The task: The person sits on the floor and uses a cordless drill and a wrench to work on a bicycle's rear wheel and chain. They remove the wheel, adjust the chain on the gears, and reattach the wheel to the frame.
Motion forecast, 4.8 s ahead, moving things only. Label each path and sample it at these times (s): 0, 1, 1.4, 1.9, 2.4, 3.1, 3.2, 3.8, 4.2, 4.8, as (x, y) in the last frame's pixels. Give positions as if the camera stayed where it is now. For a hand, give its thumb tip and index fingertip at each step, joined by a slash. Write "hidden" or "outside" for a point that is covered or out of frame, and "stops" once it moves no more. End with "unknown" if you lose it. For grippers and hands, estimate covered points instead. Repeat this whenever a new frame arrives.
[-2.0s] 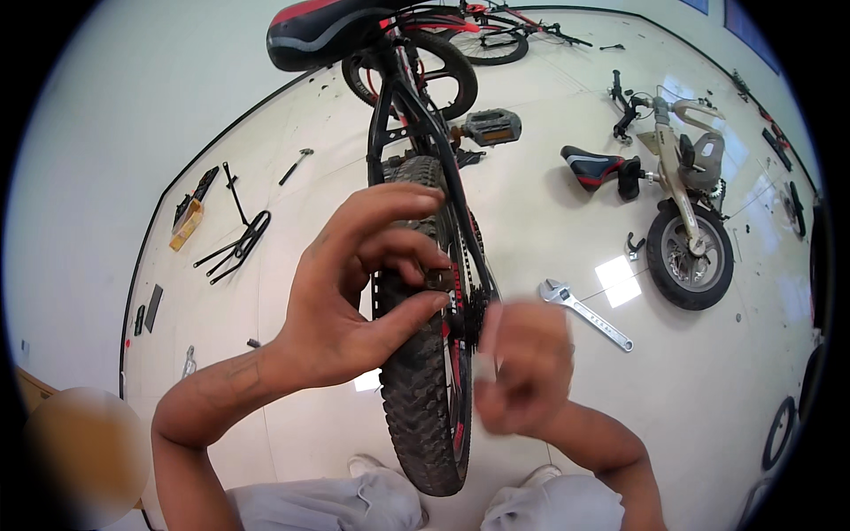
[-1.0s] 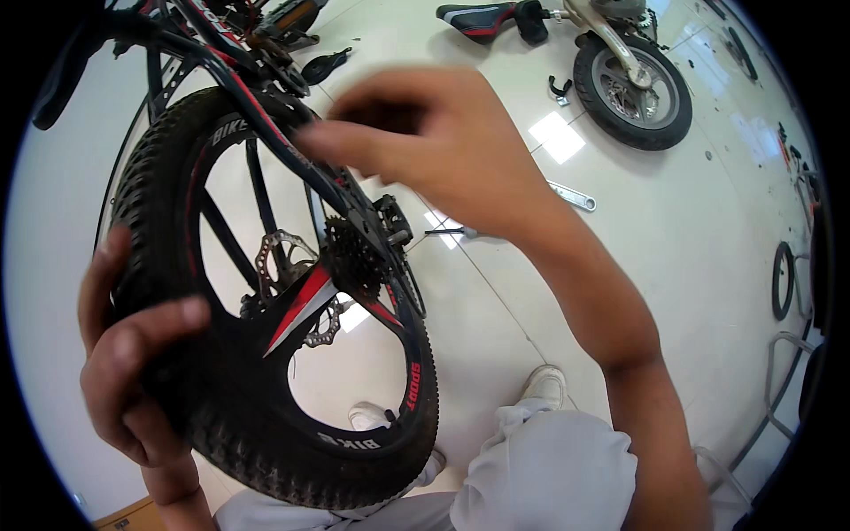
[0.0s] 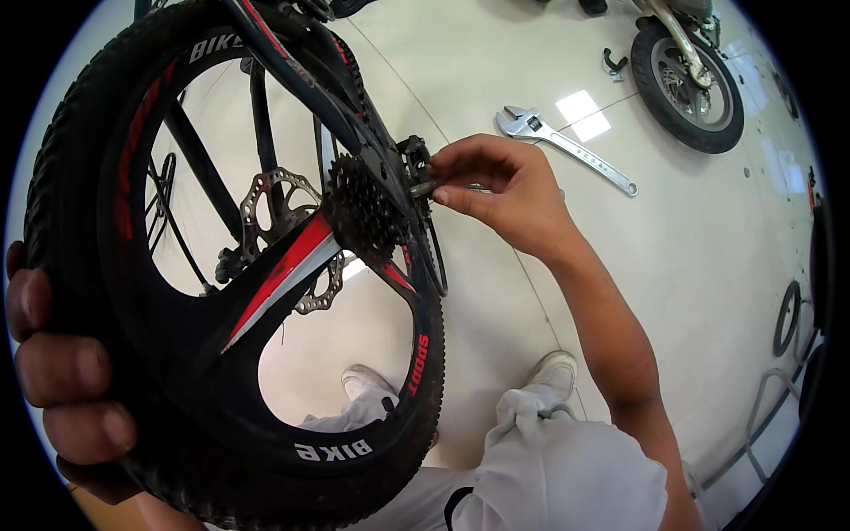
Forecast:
left hand: (148, 435)/(111, 405) (63, 438)/(93, 381) (42, 397)/(47, 362) (45, 380)/(40, 350) (61, 376)/(51, 352) (64, 368)/(54, 348) (65, 386)/(59, 369) (67, 393)/(66, 380) (68, 382)/(69, 372) (78, 404)/(77, 397)
right hand: (443, 197)/(434, 167) (426, 177)/(427, 180) (432, 176)/(433, 186) (437, 168)/(442, 188) (437, 194)/(433, 161) (438, 168)/(428, 147) (433, 183)/(423, 160) (426, 191)/(427, 179) (428, 203)/(439, 189) (416, 185)/(439, 198)

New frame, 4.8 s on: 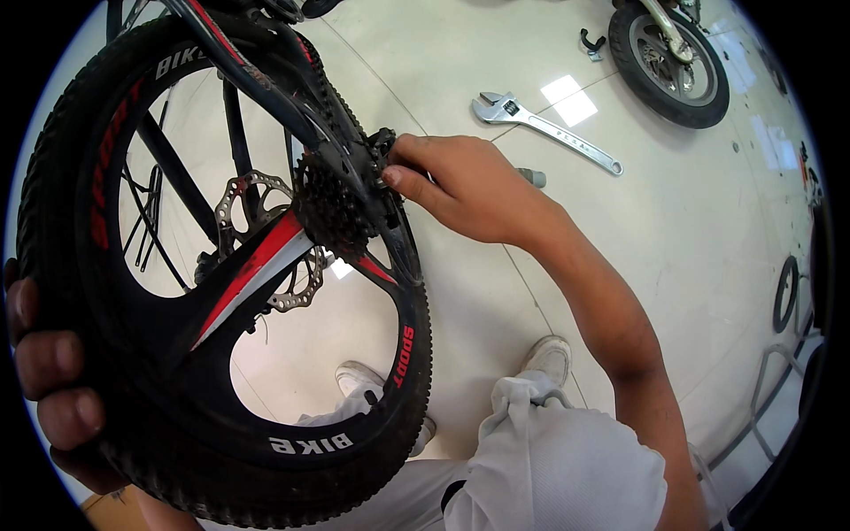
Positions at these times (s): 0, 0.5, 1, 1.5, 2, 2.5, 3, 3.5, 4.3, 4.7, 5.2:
black and red bicycle: (271, 222) (271, 223) (268, 222) (278, 218) (270, 219) (274, 221) (73, 303) (34, 326) (82, 314) (82, 300) (240, 229)
small metal axle nut: (388, 169) (385, 177) (388, 175) (391, 176) (393, 176) (390, 175) (414, 177) (413, 176) (412, 175) (411, 169) (380, 169)
left hand: (76, 402)/(74, 396) (67, 343)/(52, 313) (73, 381)/(35, 340) (112, 393)/(53, 364) (60, 366)/(44, 338) (152, 421)/(92, 387) unknown
right hand: (387, 174)/(413, 186) (385, 159)/(410, 176) (388, 180)/(393, 167) (396, 175)/(401, 172) (400, 175)/(402, 167) (395, 166)/(405, 174) (413, 177)/(414, 173) (418, 163)/(413, 165) (397, 158)/(420, 188) (411, 168)/(415, 181) (380, 172)/(404, 185)

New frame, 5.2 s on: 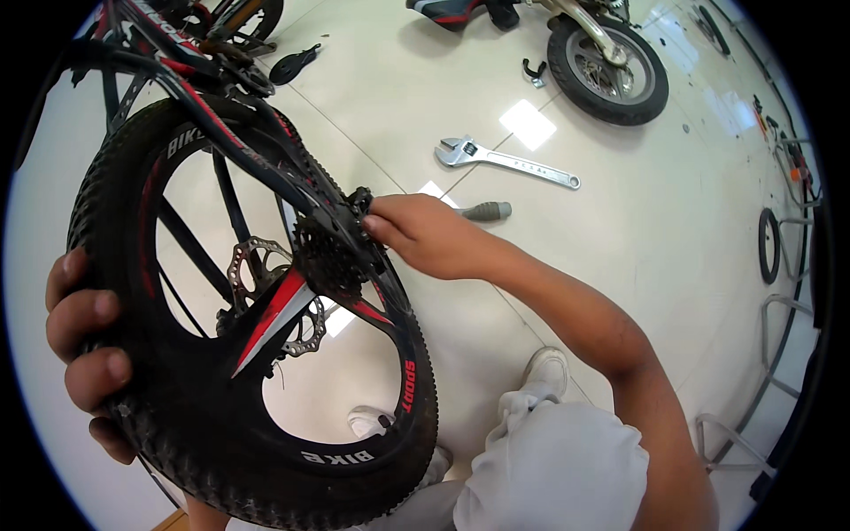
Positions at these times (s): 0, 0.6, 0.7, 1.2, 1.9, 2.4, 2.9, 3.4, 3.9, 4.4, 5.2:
black and red bicycle: (272, 272) (275, 269) (275, 269) (274, 265) (266, 265) (266, 264) (268, 267) (175, 309) (157, 356) (220, 327) (252, 302)
small metal axle nut: (365, 222) (363, 226) (360, 226) (359, 226) (367, 225) (370, 227) (367, 228) (400, 219) (388, 226) stops
left hand: (122, 435)/(117, 356) (101, 408)/(72, 326) (104, 420)/(79, 331) (97, 422)/(80, 347) (64, 392)/(53, 348) (60, 401)/(49, 365) (67, 415)/(53, 369) (164, 444)/(96, 356) (120, 473)/(74, 348) (118, 461)/(70, 324) (119, 455)/(73, 327)
right hand: (366, 224)/(387, 233) (375, 239)/(382, 232) (376, 236)/(381, 226) (360, 231)/(382, 235) (373, 230)/(378, 227) (376, 232)/(372, 224) (378, 234)/(370, 226) (392, 220)/(388, 223) (377, 216)/(401, 240) (379, 213)/(394, 231) (383, 218)/(391, 224)

